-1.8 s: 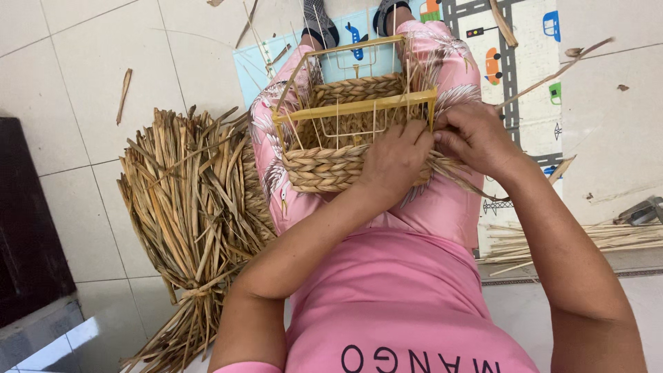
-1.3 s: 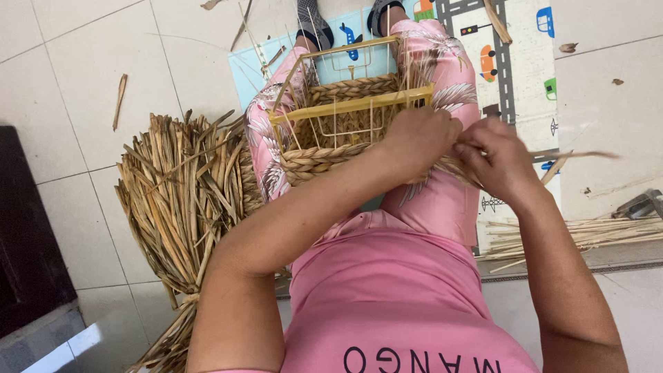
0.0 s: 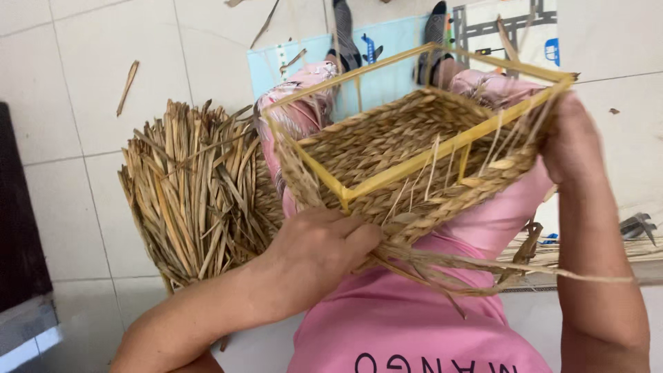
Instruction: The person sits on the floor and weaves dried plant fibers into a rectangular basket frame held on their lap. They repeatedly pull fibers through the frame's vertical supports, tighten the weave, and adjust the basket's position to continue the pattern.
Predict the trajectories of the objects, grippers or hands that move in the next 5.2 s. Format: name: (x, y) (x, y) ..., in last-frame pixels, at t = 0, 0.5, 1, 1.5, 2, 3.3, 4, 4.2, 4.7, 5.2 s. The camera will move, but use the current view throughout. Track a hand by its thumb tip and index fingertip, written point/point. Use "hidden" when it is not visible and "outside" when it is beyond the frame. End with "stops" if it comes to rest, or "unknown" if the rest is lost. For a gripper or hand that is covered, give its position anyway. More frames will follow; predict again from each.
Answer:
woven basket with yellow rectangular frame: (409, 150) (421, 123) (418, 118) (420, 112) (421, 107) (424, 114) (428, 112) (423, 111) (425, 110) (420, 113)
long dried fiber weaving strands: (456, 267) (397, 185) (373, 160) (375, 163) (376, 173) (414, 143) (415, 95) (423, 131) (441, 139) (447, 140)
left hand: (370, 254)/(369, 238) (318, 144)/(323, 139) (327, 132)/(325, 130) (326, 145)/(325, 134) (337, 133)/(337, 126) (342, 148)/(347, 138) (344, 140)/(342, 134) (348, 138)/(353, 127) (347, 131)/(345, 128) (354, 132)/(357, 130)
right hand: (572, 96)/(537, 89) (511, 109)/(524, 91) (373, 211)/(357, 184) (349, 138)/(343, 124) (363, 148)/(354, 129) (383, 168)/(382, 159) (363, 138)/(359, 137) (361, 164)/(357, 154) (388, 145)/(387, 138) (371, 158)/(377, 150)

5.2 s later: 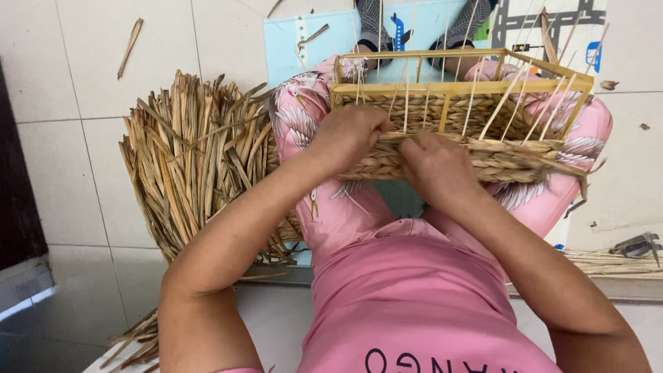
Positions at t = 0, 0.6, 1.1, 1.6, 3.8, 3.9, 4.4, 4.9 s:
long dried fiber weaving strands: (482, 150) (468, 165) (463, 142) (484, 159) (464, 161) (477, 163) (495, 156) (504, 157)
left hand: (382, 130)/(385, 128) (381, 148)/(388, 133) (390, 135)/(394, 127) (394, 128)/(390, 126) (377, 157)/(377, 147) (403, 161)/(404, 151) (386, 152)/(387, 147) (390, 127)/(398, 109)
right hand: (397, 160)/(405, 153) (408, 133)/(402, 118) (474, 124)/(483, 105) (422, 149)/(426, 142) unknown

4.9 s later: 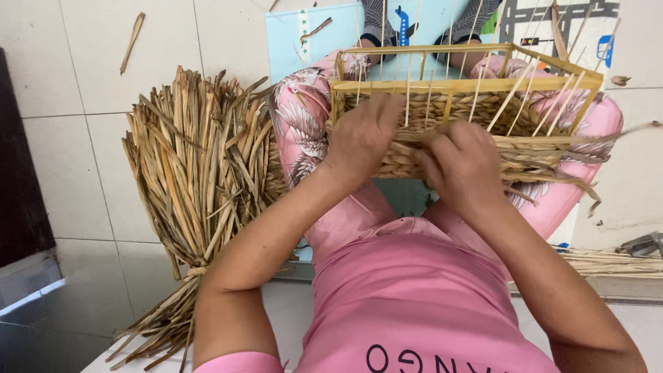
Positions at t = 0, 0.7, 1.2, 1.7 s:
long dried fiber weaving strands: (502, 155) (498, 130) (502, 156) (505, 150)
left hand: (389, 125)/(397, 108) (406, 141)/(408, 134) (410, 131)/(410, 117) (399, 136)/(407, 131)
right hand: (416, 158)/(425, 144) (425, 143)/(420, 129) (431, 169)/(423, 146) (454, 141)/(463, 112)

